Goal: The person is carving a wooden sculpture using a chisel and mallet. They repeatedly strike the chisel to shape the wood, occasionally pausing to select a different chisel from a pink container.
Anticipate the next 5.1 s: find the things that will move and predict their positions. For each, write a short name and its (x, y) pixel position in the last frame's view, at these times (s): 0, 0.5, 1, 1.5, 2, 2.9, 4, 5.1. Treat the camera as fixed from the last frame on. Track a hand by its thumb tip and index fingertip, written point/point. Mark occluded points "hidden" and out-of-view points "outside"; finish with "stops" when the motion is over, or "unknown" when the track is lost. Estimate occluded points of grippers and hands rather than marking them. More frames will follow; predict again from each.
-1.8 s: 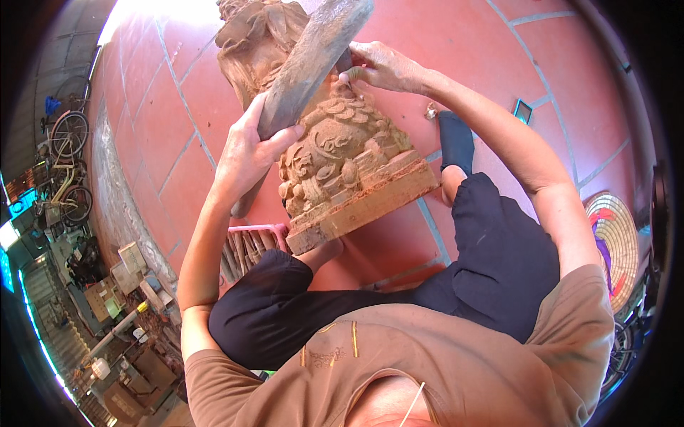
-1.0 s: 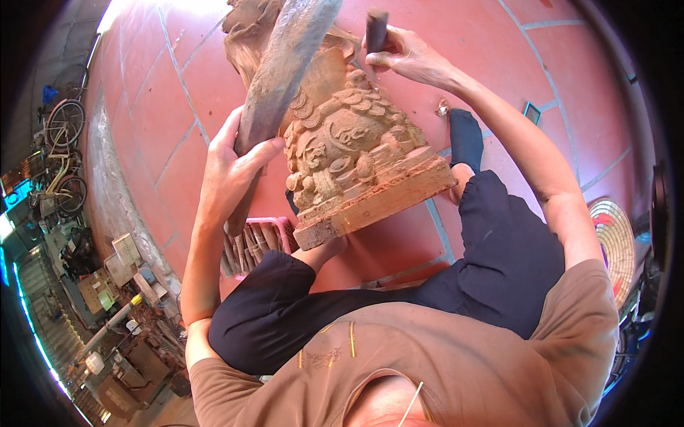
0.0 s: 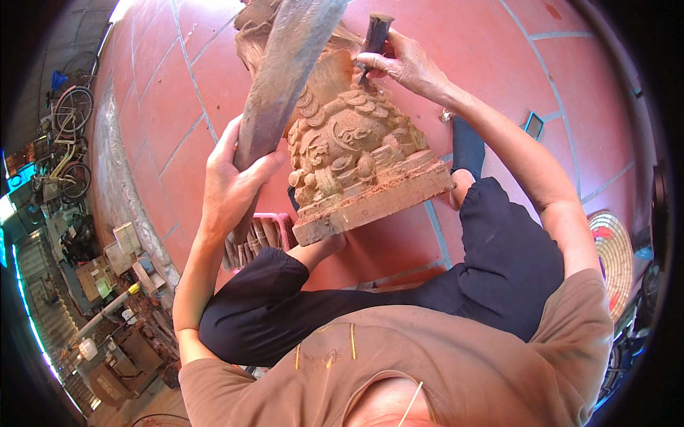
long wooden mallet: (270, 101) (275, 111) (284, 96) (285, 98) (307, 128) (289, 174) stops
wide dark-handled chisel: (373, 45) (370, 46) (359, 46) (360, 53) (393, 43) (273, 100) (283, 94) (281, 96)
left hand: (279, 156)/(261, 119) (285, 158)/(266, 125) (298, 125)/(277, 88) (299, 126)/(281, 95) (318, 152)/(297, 122) (265, 192)/(264, 185) (283, 247)/(277, 249) (270, 253)/(271, 248)
right hand: (359, 57)/(366, 47) (353, 59)/(363, 48) (343, 60)/(355, 48) (344, 66)/(353, 50) (375, 40)/(379, 40) (266, 105)/(270, 96) (277, 104)/(276, 89) (272, 105)/(274, 90)

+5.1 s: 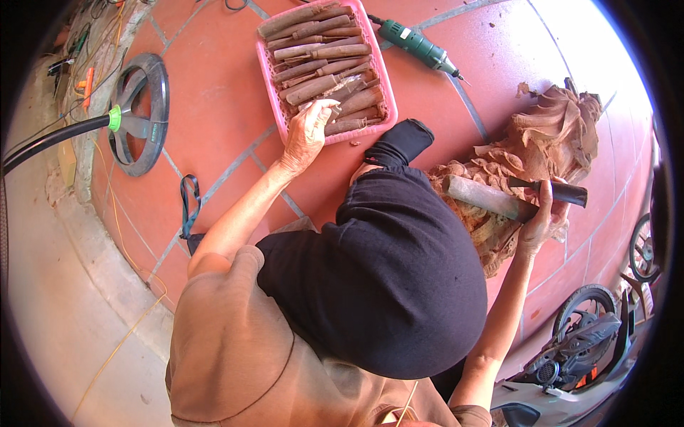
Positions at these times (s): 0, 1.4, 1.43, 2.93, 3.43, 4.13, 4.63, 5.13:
left hand: (330, 109)/(333, 106) (330, 108)/(333, 90) (330, 111)/(333, 94) (308, 99)/(313, 86) (314, 100)/(312, 84) (303, 69)/(298, 56) (314, 36)/(308, 27) (284, 13)/(298, 14)

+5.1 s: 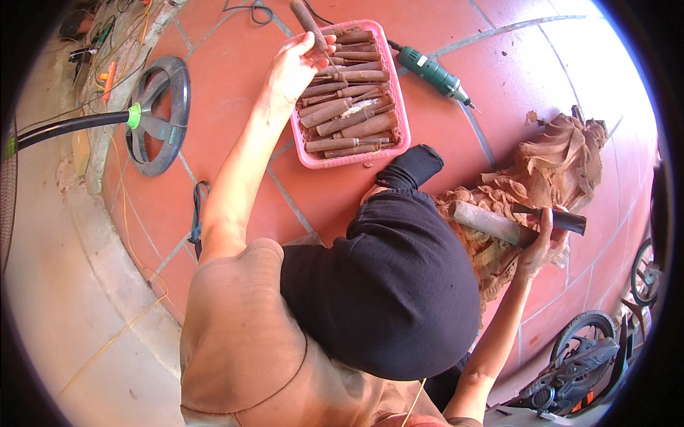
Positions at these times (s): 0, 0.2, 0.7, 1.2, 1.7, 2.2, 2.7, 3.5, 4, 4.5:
narrow wooden-handled chisel: (316, 37) (317, 45) (322, 47) (289, 34) (323, 51) (324, 48) (323, 41) (334, 42) stops
left hand: (309, 34)/(321, 36) (305, 40)/(318, 39) (308, 40)/(320, 42) (288, 40)/(287, 37) (315, 57)/(313, 48) (320, 52)/(321, 42) (324, 48)/(326, 45) (331, 55)/(332, 47) stops

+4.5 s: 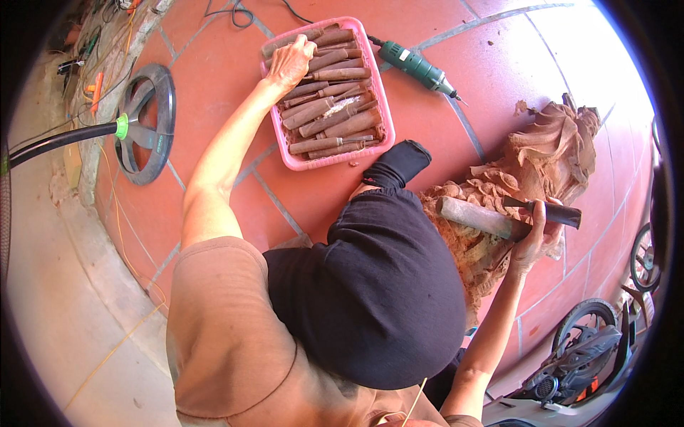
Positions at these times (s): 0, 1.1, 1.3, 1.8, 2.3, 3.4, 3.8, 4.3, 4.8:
long wooden mallet: (494, 223) (494, 223) (494, 223) (494, 223) (494, 223) (494, 223) (494, 223) (511, 211) (504, 205)
wide dark-handled chisel: (544, 210) (544, 208) (544, 204) (519, 191) (401, 98) hidden hidden hidden hidden
narrow wooden-handled chisel: (314, 41) (317, 44) (309, 67) (309, 67) (309, 67) hidden hidden (549, 231) (539, 262)
left hand: (311, 54)/(313, 47) (317, 47)/(322, 49) (412, 110)/(416, 95) (519, 212)/(515, 192) (387, 130)/(402, 105) (504, 197)/(512, 188) (513, 178)/(512, 179) (490, 229)/(513, 202) (483, 228)/(510, 199)
right hand: (539, 203)/(548, 198) (540, 200)/(547, 194) (533, 198)/(546, 189) (508, 203)/(524, 184) (516, 201)/(529, 184) (499, 204)/(521, 191) (496, 198)/(508, 181) (552, 276)/(558, 266) (545, 285)/(555, 273)

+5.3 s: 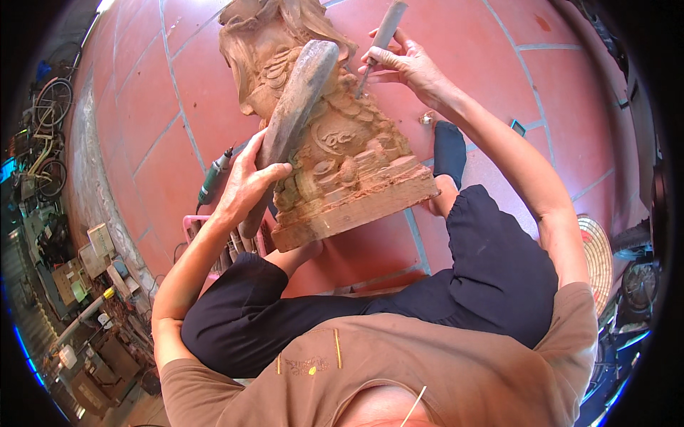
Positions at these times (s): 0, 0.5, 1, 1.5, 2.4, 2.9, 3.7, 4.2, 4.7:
long wooden mallet: (286, 126) (285, 124) (285, 124) (259, 110) (239, 101) (231, 98) (238, 103) (217, 104) (237, 100)
narrow wooden-handled chisel: (378, 47) (384, 52) (392, 48) (364, 49) (341, 54) (336, 58) (345, 51) (338, 55) (334, 58)
left hand: (288, 169)/(275, 131) (286, 169)/(273, 132) (286, 170)/(273, 132) (257, 155)/(246, 113) (252, 136)/(224, 77) (243, 139)/(220, 78) (246, 147)/(225, 83) (231, 141)/(206, 76) (236, 140)/(224, 100)
right hand: (373, 49)/(369, 36) (388, 39)/(374, 41) (395, 36)/(381, 36) (355, 63)/(351, 40) (332, 74)/(333, 44) (329, 81)/(328, 50) (333, 73)/(333, 52) (326, 79)/(324, 52) (327, 82)/(322, 58)

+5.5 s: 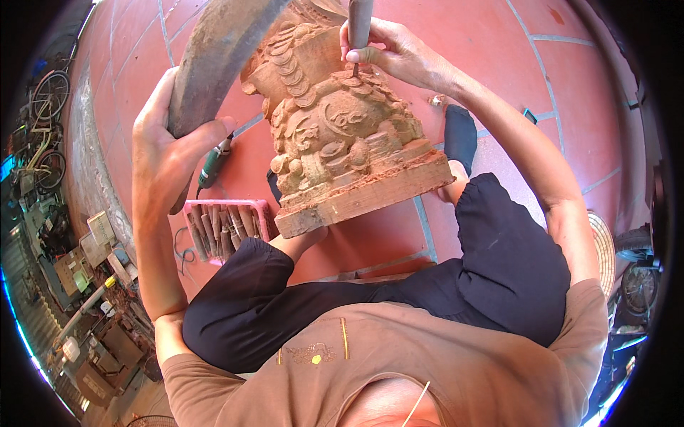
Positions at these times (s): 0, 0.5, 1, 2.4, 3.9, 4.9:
long wooden mallet: (205, 75) (224, 66) (235, 77) (244, 81) (238, 80) (220, 85)
narrow wooden-handled chisel: (358, 32) (359, 33) (379, 37) (358, 40) (354, 41) (343, 38)
left hand: (226, 120)/(211, 79) (245, 105)/(224, 61) (247, 117)/(227, 69) (265, 118)/(241, 64) (250, 124)/(228, 74) (237, 131)/(207, 77)
right hand: (348, 57)/(344, 47) (349, 60)/(343, 49) (364, 63)/(361, 56) (348, 66)/(342, 58) (343, 68)/(341, 59) (333, 65)/(330, 54)

